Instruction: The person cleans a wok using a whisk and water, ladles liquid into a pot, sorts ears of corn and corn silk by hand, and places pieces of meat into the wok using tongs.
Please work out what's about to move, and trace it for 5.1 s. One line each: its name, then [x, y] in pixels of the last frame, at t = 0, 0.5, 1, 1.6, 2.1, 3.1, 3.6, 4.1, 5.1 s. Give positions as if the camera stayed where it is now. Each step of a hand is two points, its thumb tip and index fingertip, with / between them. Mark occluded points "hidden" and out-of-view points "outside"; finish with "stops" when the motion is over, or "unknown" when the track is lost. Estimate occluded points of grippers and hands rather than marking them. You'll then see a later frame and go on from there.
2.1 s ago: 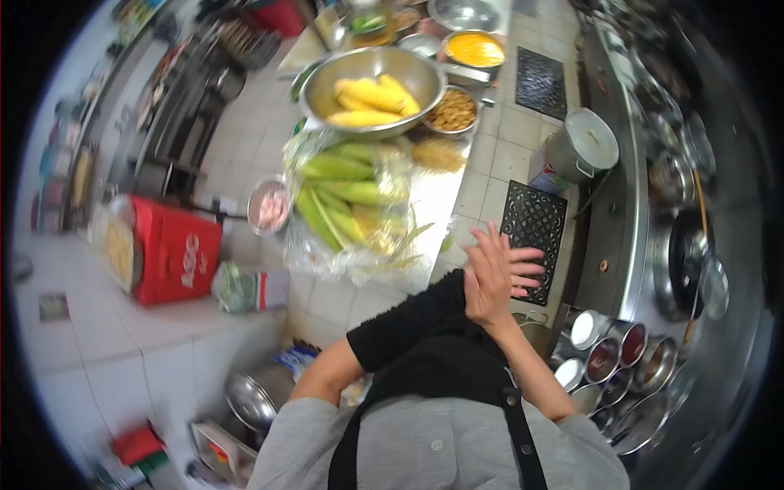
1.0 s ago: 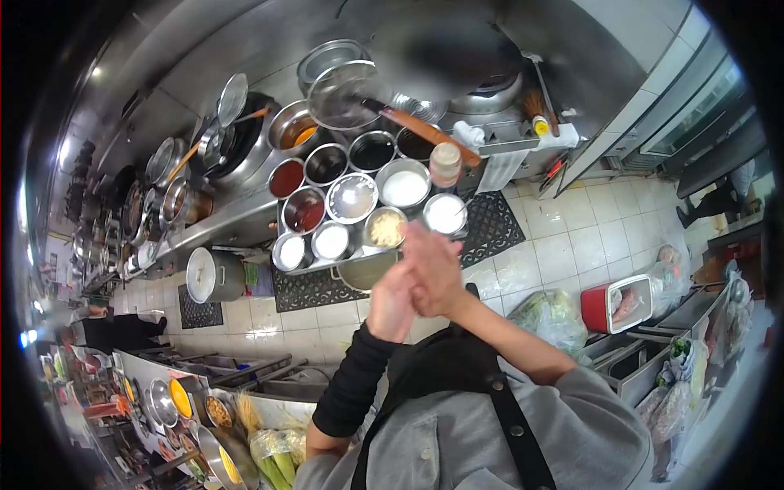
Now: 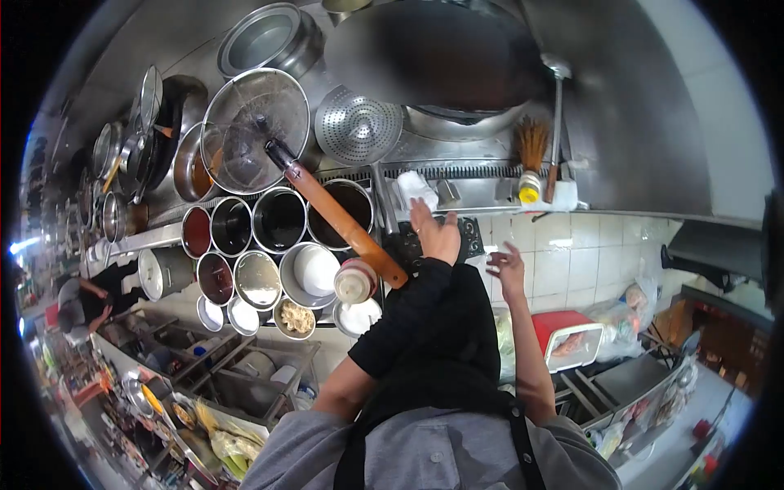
white cloth: [415, 190] [418, 189] [456, 182] [486, 210] [259, 251] [374, 72] [424, 91] [441, 138] [391, 197]
long steel ladle: [557, 116] [557, 116] [557, 116] [562, 107] [351, 17] [423, 35] [553, 55] [585, 147] [553, 150]
bamboo wok brush: [530, 157] [530, 157] [530, 157] [530, 157] [530, 157] [530, 157] [530, 157] [530, 157] [577, 141]
left hand: [450, 211]/[419, 198] [429, 192]/[398, 192] [432, 179]/[450, 167] [494, 207]/[473, 162] [249, 241]/[271, 212] [384, 75]/[372, 67] [423, 76]/[409, 78] [456, 121]/[435, 127] [395, 164]/[391, 175]
right hand: [498, 262]/[497, 247] [509, 208]/[499, 203] [500, 224]/[497, 221] [568, 163]/[572, 172] [373, 60]/[379, 63] [498, 60]/[496, 58] [607, 136]/[608, 135] [573, 222]/[576, 220] [589, 162]/[597, 151]

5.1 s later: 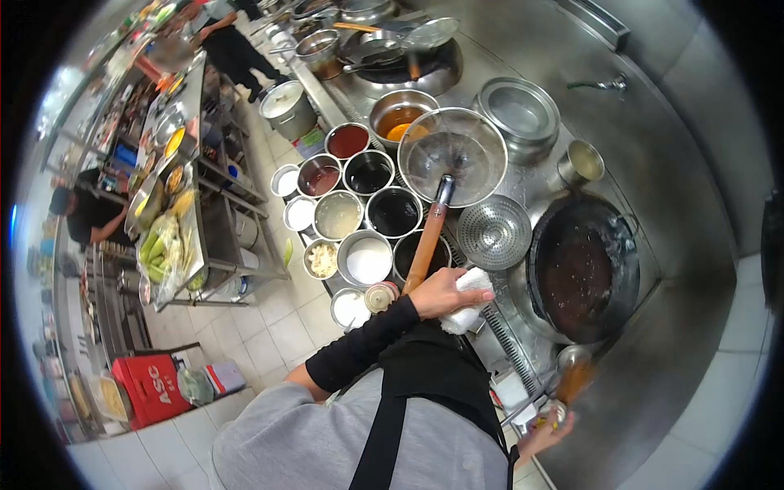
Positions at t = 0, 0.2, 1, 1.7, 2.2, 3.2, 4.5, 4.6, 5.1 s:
white cloth: [469, 303] [470, 309] [504, 323] [647, 397] [656, 390] [536, 315] [532, 311] [536, 308] [560, 313]
bamboo wok brush: [567, 392] [604, 327] [568, 261] [618, 286] [621, 295] [597, 338] [568, 330] [568, 326] [579, 323]
left hand: [491, 296]/[480, 293] [496, 302]/[487, 296] [512, 335]/[504, 286] [647, 399]/[655, 383] [619, 404]/[652, 365] [532, 306]/[525, 308] [522, 295]/[512, 295] [526, 294]/[513, 292] [546, 294]/[534, 288]
right hand: [557, 408]/[569, 409] [598, 357]/[612, 351] [568, 277]/[577, 275] [605, 300]/[614, 298] [604, 311]/[613, 308] [598, 355]/[604, 353] [569, 348]/[568, 344] [569, 346]/[565, 343] [578, 342]/[573, 338]

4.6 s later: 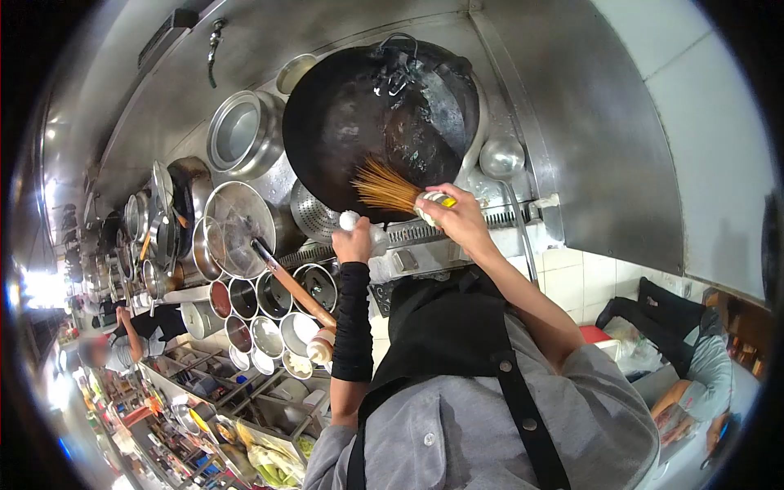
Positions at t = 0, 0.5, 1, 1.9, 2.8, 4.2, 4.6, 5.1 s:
white cloth: [359, 228] [349, 215] [344, 222] [400, 207] [374, 258] stops
long steel ladle: [516, 208] [516, 208] [516, 208] [516, 208] [516, 208] [503, 192] [511, 185] [525, 176]
bamboo wok brush: [399, 192] [403, 176] [411, 179] [422, 79] [367, 149] [388, 118] [384, 122] [384, 127]
large black wok: [377, 130] [386, 116] [397, 114] stops
left hand: [360, 219]/[359, 228] [357, 206]/[350, 213] [361, 215]/[350, 216] [382, 193]/[388, 203] [385, 263]/[345, 245] [477, 267]/[494, 273] [513, 279]/[497, 287] [532, 261]/[529, 272]
right hand: [420, 202]/[427, 196] [422, 186]/[425, 184] [440, 198]/[440, 189] [427, 109]/[437, 92] [393, 144]/[400, 132] [393, 138]/[396, 125] [396, 133]/[394, 123] [394, 146]/[397, 131]

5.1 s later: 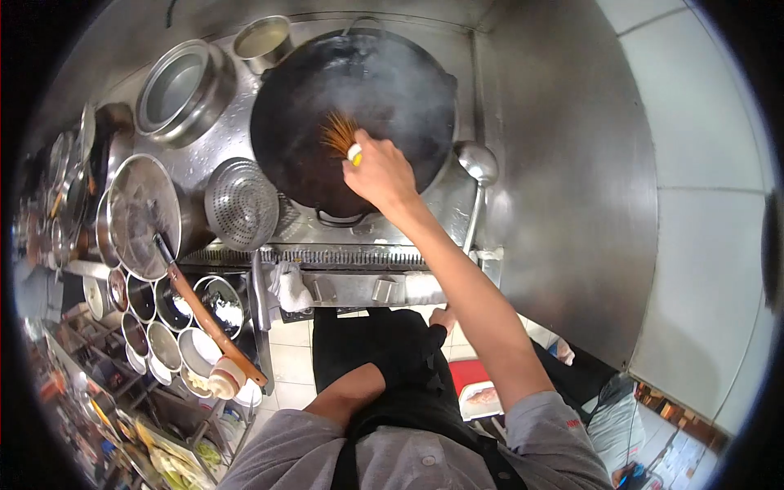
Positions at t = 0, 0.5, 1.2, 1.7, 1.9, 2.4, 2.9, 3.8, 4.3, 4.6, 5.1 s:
white cloth: [290, 287] [290, 287] [290, 287] [290, 287] [290, 287] [290, 287] [290, 287] [293, 276] [274, 350] [215, 413] [130, 370]
bamboo wok brush: [344, 137] [329, 158] [346, 178] [349, 175] [330, 186] [345, 172] [363, 73] [484, 211] [431, 243] stops
left hand: [460, 309]/[454, 319] [469, 314]/[459, 320] [478, 349]/[483, 332] [468, 306]/[458, 301] [464, 310]/[451, 307] [467, 314]/[450, 313] [366, 317]/[363, 299] [301, 291]/[280, 281] [249, 366]/[268, 344] [185, 438]/[195, 400] [118, 371]/[119, 359]
right hand: [350, 166]/[357, 147] [342, 191]/[354, 166] [355, 211]/[368, 189] [362, 215]/[373, 192] [357, 218]/[359, 193] [367, 189]/[367, 167] [351, 116]/[366, 104] [441, 259]/[457, 252] [427, 277]/[436, 276] [300, 357]/[294, 348] [217, 370]/[222, 366]

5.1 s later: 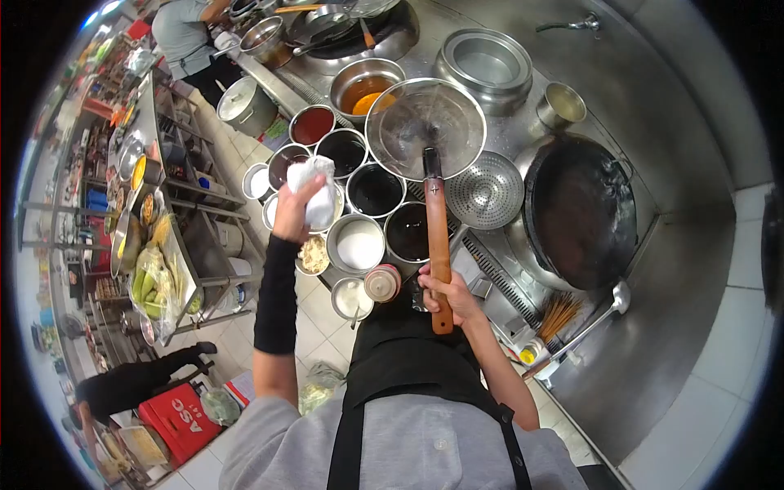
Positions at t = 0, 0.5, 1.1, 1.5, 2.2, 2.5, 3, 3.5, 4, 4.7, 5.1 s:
white cloth: [314, 191] [380, 123] [374, 150] [396, 116] [529, 112] [556, 128] [578, 161] [586, 177] [593, 190] [591, 179] [419, 106]
mesh strainer with wooden handle: [425, 130] [563, 88] [593, 129] [618, 210] [597, 220] [599, 225] [600, 231] [600, 237] [600, 241] [603, 243] [617, 154]
deep steel oil pot: [423, 142] [425, 134] [415, 134] [438, 127] [550, 155] [562, 166] [572, 181] [571, 185] [569, 186] [582, 192] [483, 121]
left hand: [320, 180]/[324, 173] [389, 119]/[371, 129] [382, 140]/[364, 137] [407, 102]/[395, 101] [553, 116]/[541, 96] [579, 131]/[575, 114] [601, 160]/[602, 146] [612, 177]/[612, 157] [618, 187]/[616, 170] [610, 182]/[611, 168] [433, 96]/[418, 86]
right hand: [426, 277]/[426, 277] [509, 211]/[518, 204] [559, 268]/[557, 259] [572, 322]/[569, 314] [565, 345]/[563, 336] [565, 353]/[563, 343] [566, 360]/[563, 352] [568, 361]/[565, 356] [568, 362]/[565, 354] [572, 363]/[567, 355] [585, 290]/[583, 281]

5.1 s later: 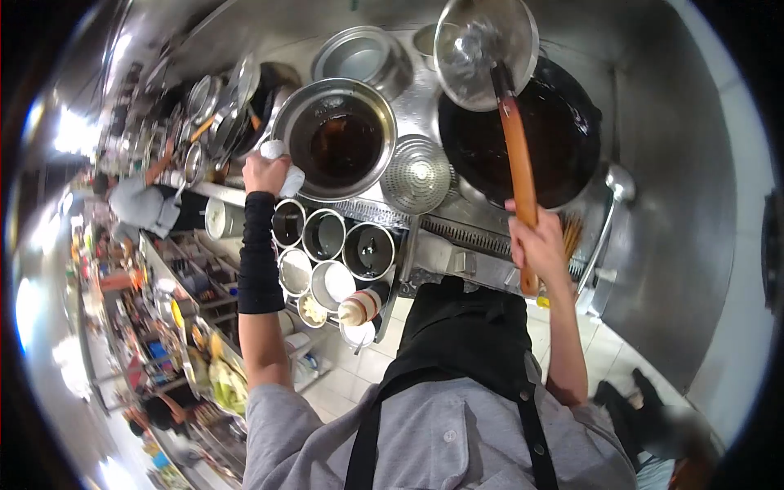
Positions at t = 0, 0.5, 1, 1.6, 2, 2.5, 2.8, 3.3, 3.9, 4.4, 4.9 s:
white cloth: [283, 169] [269, 231] [299, 226] [314, 215] [322, 206] [333, 190] [331, 192] [342, 185] [346, 168] [343, 162] [356, 167]
long steel ladle: [603, 239] [603, 239] [603, 239] [606, 243] [620, 206] [515, 47] [429, 22] [380, 66] [375, 85] [395, 81] [392, 79]
mesh strainer with wooden handle: [485, 51] [437, 48] [515, 127] [505, 131] stops
deep steel oil pot: [333, 138] [295, 186] [314, 170] [322, 163] [321, 159] [325, 144] [325, 148] [331, 145] [342, 136] stops
left hand: [281, 157]/[271, 156] [265, 222]/[267, 220] [295, 215]/[300, 215] [307, 204]/[311, 205] [314, 197]/[315, 197] [322, 184]/[323, 188] [322, 186]/[323, 188] [330, 179]/[330, 188] [338, 164]/[330, 183] [335, 158]/[324, 176] [345, 161]/[352, 168]
right hand: [512, 223]/[509, 213] [501, 202]/[505, 181] [490, 260]/[512, 250] [563, 314]/[564, 322] [601, 271]/[603, 274] [469, 112]/[478, 101] [375, 74]/[382, 66] [361, 95]/[366, 98] [353, 90]/[342, 101] [358, 104]/[353, 110] [358, 143]/[367, 123]

